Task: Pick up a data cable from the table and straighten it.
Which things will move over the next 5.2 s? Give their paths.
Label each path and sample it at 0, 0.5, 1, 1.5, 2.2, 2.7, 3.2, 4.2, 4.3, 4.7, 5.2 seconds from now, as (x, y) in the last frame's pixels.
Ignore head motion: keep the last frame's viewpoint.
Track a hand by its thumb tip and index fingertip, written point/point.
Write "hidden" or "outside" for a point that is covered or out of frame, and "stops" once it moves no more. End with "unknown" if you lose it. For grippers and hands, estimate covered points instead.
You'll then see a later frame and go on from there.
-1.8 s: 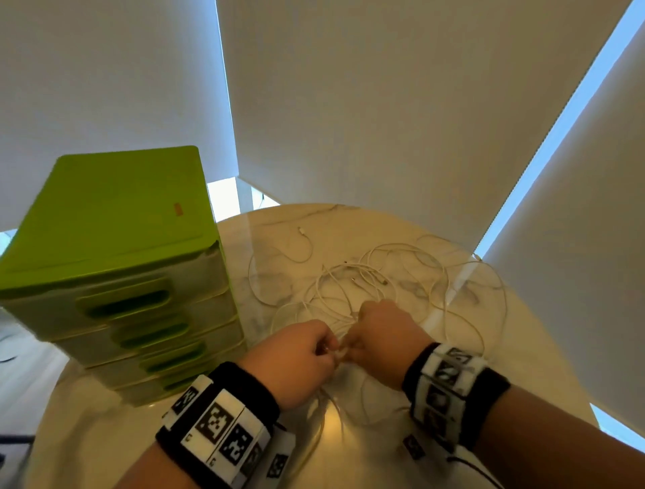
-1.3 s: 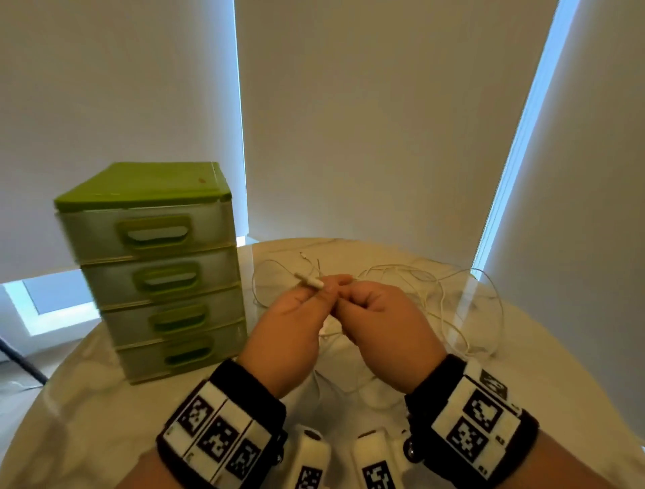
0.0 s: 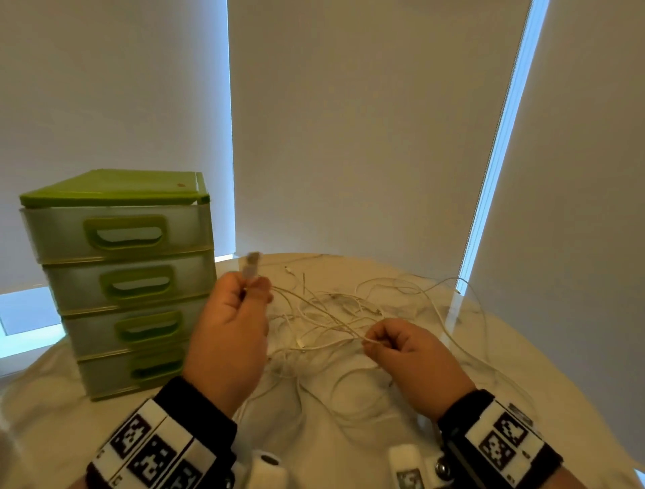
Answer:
white USB data cable: (321, 310) (358, 309) (360, 381) (321, 331) (344, 205) (212, 271) outside (349, 462) (350, 458) (363, 464) outside
white USB data cable: hidden hidden hidden hidden (422, 409) (422, 409) (422, 409) (414, 382) (365, 331) (325, 348) (388, 335)
left hand: (260, 276)/(272, 295) (322, 314)/(297, 270) (367, 400)/(358, 325) (278, 288)/(284, 297) (256, 291)/(217, 256) (226, 259)/(267, 280) (319, 312)/(361, 344) (327, 329)/(353, 337) (330, 326)/(351, 336) (289, 301)/(307, 320) (212, 273)/(211, 292)
right hand: (362, 340)/(365, 348) (359, 331)/(347, 347) (342, 349)/(348, 383) (364, 355)/(348, 353) (459, 105)/(438, 99) outside outside (383, 327)/(379, 345) (367, 328)/(357, 331) (336, 381)/(344, 352) (549, 331)/(549, 342)

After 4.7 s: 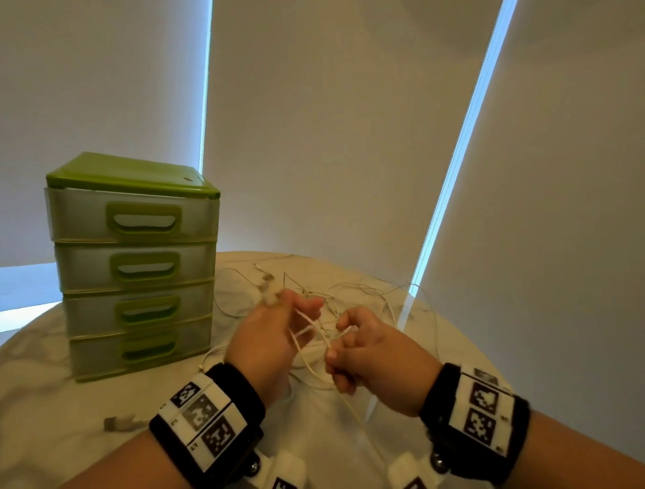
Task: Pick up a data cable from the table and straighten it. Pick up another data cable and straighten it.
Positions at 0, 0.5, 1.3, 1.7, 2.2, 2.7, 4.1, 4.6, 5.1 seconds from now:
white USB data cable: (353, 413) (342, 439) (321, 400) (322, 409) (318, 402) (371, 452) (340, 370) (318, 390) (294, 414)
white USB data cable: (317, 331) (364, 323) (348, 219) (364, 276) (429, 213) (423, 423) (350, 369) (330, 389) (307, 410)
left hand: (288, 291)/(304, 307) (219, 263)/(223, 279) (237, 271)/(247, 292) (233, 273)/(240, 293) (235, 272)/(239, 292) (290, 291)/(306, 312) (229, 268)/(228, 277) unknown
right hand: (328, 356)/(333, 334) (480, 322)/(479, 330) (424, 192)/(422, 200) (442, 261)/(439, 276) (587, 83)/(571, 94) outside (540, 484)/(542, 482) unknown

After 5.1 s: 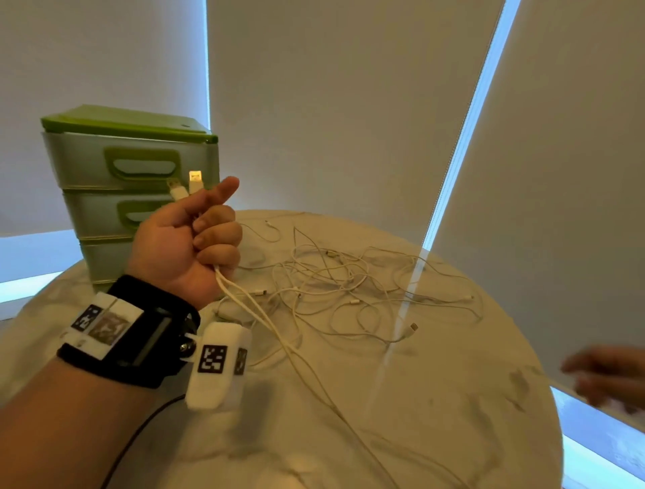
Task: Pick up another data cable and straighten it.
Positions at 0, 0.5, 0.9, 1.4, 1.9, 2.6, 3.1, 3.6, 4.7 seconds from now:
white USB data cable: (299, 346) (274, 367) (270, 343) (294, 340) (295, 360) (256, 369) (289, 352) (263, 362) (265, 372)
white USB data cable: (312, 344) (288, 364) (286, 336) (307, 328) (304, 360) (262, 372) (305, 338) (268, 369) (282, 362)
white USB data cable: hidden (252, 365) (285, 285) (296, 261) (262, 304) (295, 283) (274, 246) (302, 271) (272, 232)

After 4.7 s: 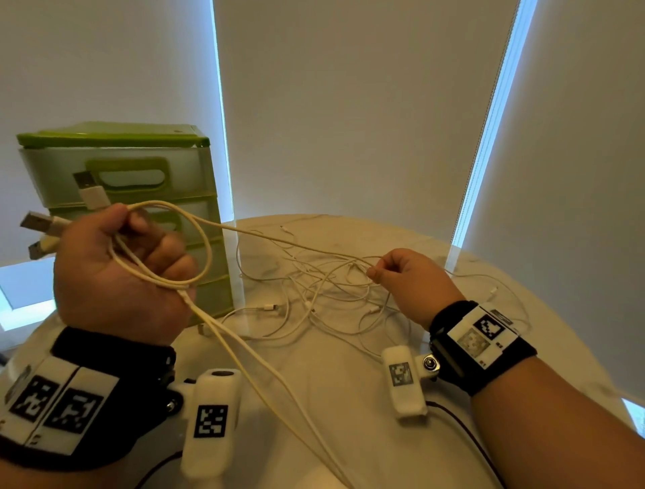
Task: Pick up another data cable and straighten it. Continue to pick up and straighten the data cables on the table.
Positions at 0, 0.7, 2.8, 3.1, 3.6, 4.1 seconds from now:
white USB data cable: (267, 403) (279, 417) hidden (285, 432) (303, 396) (299, 405)
white USB data cable: (287, 390) (304, 417) hidden (294, 432) (309, 401) (307, 408)
white USB data cable: (272, 240) (343, 311) hidden (290, 419) (292, 353) (292, 393)
left hand: (127, 200)/(125, 240) (300, 266)/(298, 304) unknown
right hand: (367, 265)/(377, 277) (305, 303)/(310, 324) unknown

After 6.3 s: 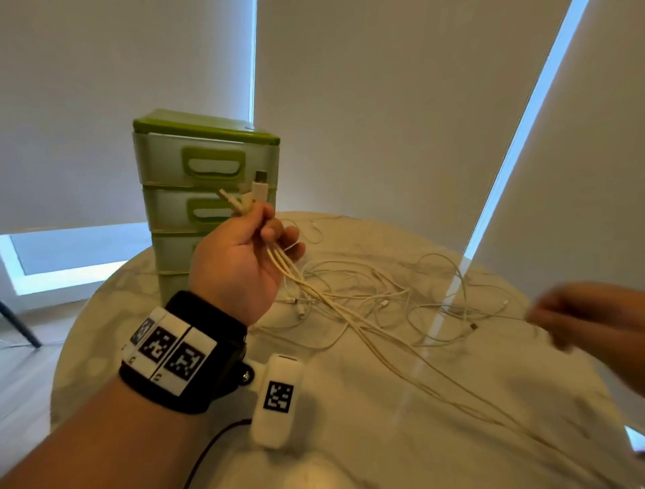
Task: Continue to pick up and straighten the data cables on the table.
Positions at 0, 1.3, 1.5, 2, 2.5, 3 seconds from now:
white USB data cable: hidden (328, 332) (317, 346) (352, 329) (323, 347) (319, 347)
white USB data cable: hidden (332, 332) (323, 344) (362, 319) (330, 345) (325, 351)
white USB data cable: hidden (330, 325) (322, 338) (358, 312) (327, 339) (329, 346)
white USB data cable: (338, 297) (333, 288) (327, 297) (346, 297) (359, 335) (331, 356)

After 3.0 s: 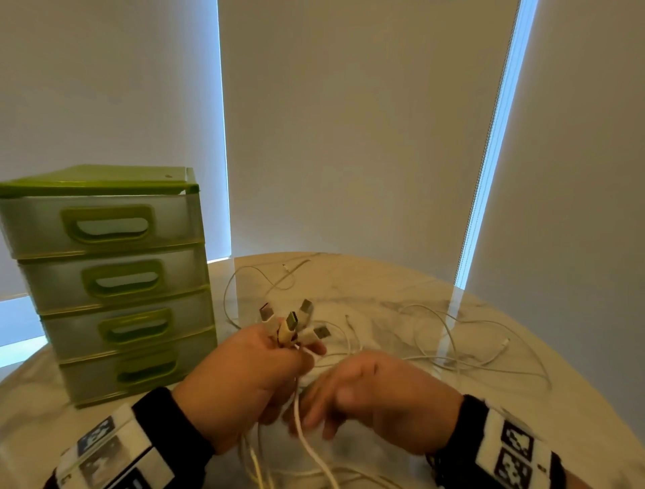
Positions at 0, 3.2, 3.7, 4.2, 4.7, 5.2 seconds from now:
white USB data cable: (247, 459) (340, 473) outside outside outside outside
white USB data cable: (256, 464) (347, 474) outside outside outside outside
white USB data cable: (262, 454) (333, 456) outside outside outside (304, 485)
white USB data cable: (302, 434) (379, 448) (360, 477) outside outside (335, 477)
left hand: (315, 363)/(318, 360) (240, 287)/(233, 296) unknown
right hand: (318, 402)/(303, 424) outside unknown

